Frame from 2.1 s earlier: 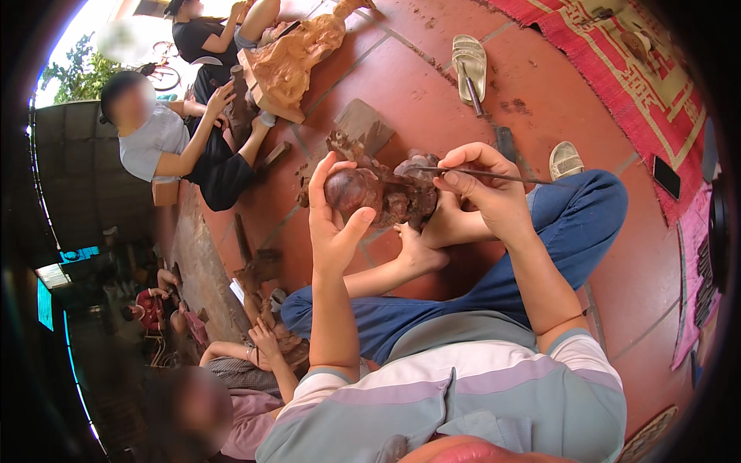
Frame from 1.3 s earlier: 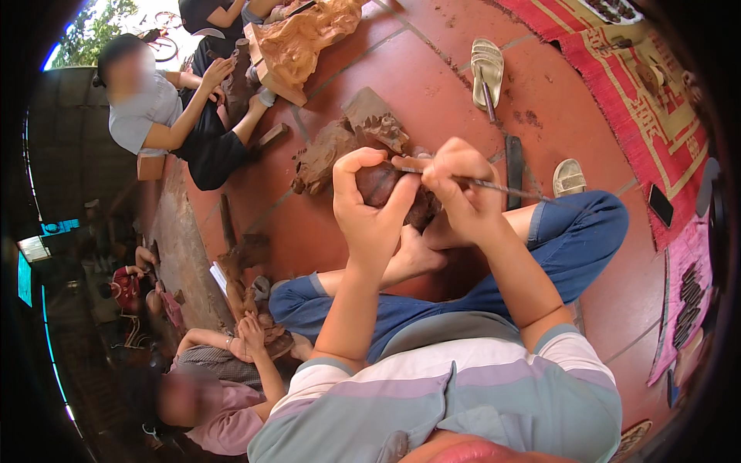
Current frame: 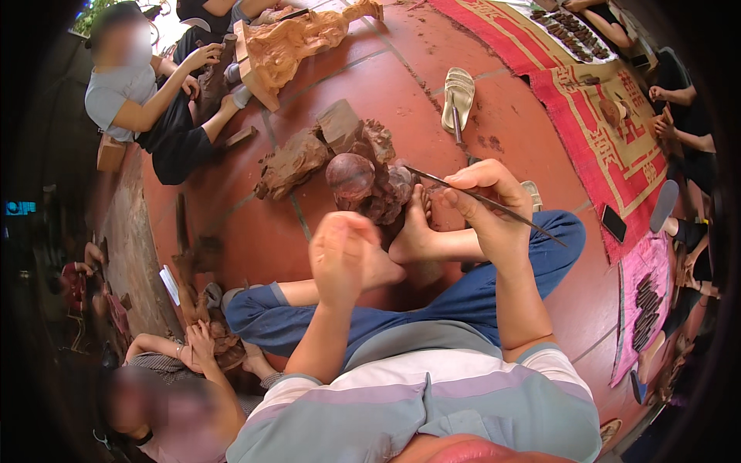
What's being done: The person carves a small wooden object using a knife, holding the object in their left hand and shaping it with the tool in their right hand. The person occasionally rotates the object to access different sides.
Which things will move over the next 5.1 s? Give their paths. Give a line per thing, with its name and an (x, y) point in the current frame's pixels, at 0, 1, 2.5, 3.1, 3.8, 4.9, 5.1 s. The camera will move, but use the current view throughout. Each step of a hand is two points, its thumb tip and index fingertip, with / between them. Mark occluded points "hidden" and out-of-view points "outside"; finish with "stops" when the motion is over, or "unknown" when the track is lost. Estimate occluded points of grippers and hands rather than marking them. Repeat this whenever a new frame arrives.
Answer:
dark wooden carving: (370, 185) (350, 179) (362, 175) (363, 176) (364, 179) (362, 175) (358, 171)
flat metal carving knife: (484, 203) (413, 226) (401, 238) (445, 238) (441, 218) (441, 201) (423, 187)
left hand: (335, 225)/(358, 197) (320, 191)/(375, 169) (315, 191)/(363, 183) (328, 184)/(383, 188) (318, 191)/(385, 169) (325, 189)/(392, 162) (329, 187)/(392, 163)
right hand: (446, 201)/(449, 183) (388, 211)/(383, 185) (373, 222)/(371, 207) (401, 221)/(393, 197) (409, 211)/(408, 192) (412, 190)/(405, 170) (406, 188)/(397, 170)

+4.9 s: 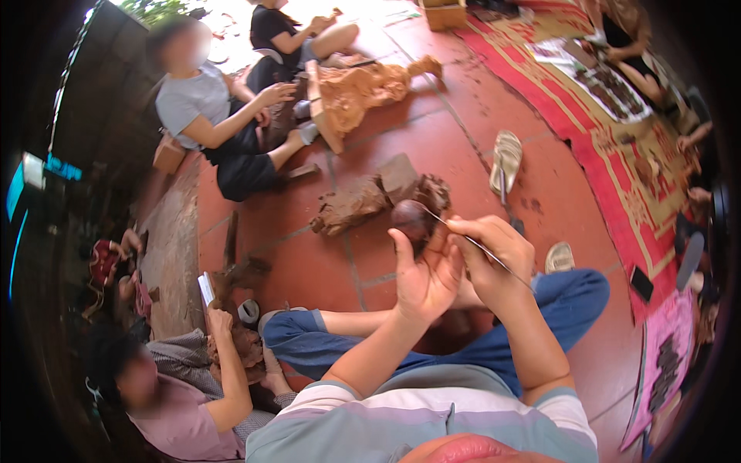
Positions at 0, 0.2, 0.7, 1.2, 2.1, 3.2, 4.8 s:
dark wooden carving: (417, 222) (414, 218) (416, 217) (416, 219) hidden hidden (439, 228)
flat metal carving knife: (480, 248) (467, 235) (468, 238) (469, 259) (464, 267) (481, 245) (533, 238)
left hand: (384, 230)/(443, 214) (387, 229)/(443, 215) (388, 228)/(443, 217) (390, 227)/(446, 222) (394, 232)/(434, 228) (386, 229)/(445, 218) (421, 218)/(406, 194)
right hand: (458, 237)/(454, 220) (453, 235)/(448, 219) (451, 236)/(447, 219) (452, 249)/(446, 232) (444, 258)/(443, 238) (461, 239)/(455, 224) (526, 230)/(520, 226)

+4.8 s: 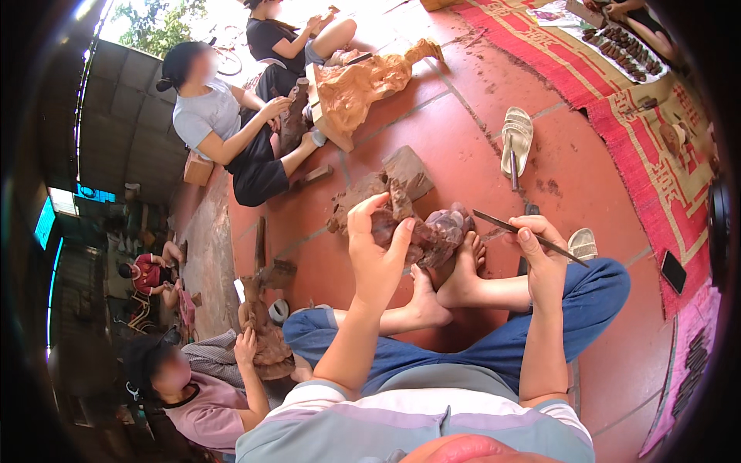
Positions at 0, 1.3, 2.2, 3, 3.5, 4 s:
dark wooden carving: (421, 231) (396, 230) (380, 256) (369, 243) (370, 235) (371, 237)
flat metal carving knife: (530, 237) (535, 250) (453, 202) (394, 219) (391, 223) (358, 152)
left hand: (403, 222)/(383, 200) (363, 220)/(348, 207) (367, 241)/(360, 220) (387, 241)/(343, 195) (392, 235)/(350, 197) (384, 228)/(359, 204)
right hand: (521, 228)/(515, 224) (526, 246)/(520, 228) (443, 208)/(425, 181) (380, 227)/(363, 219) (387, 237)/(375, 229) (377, 174)/(360, 178)

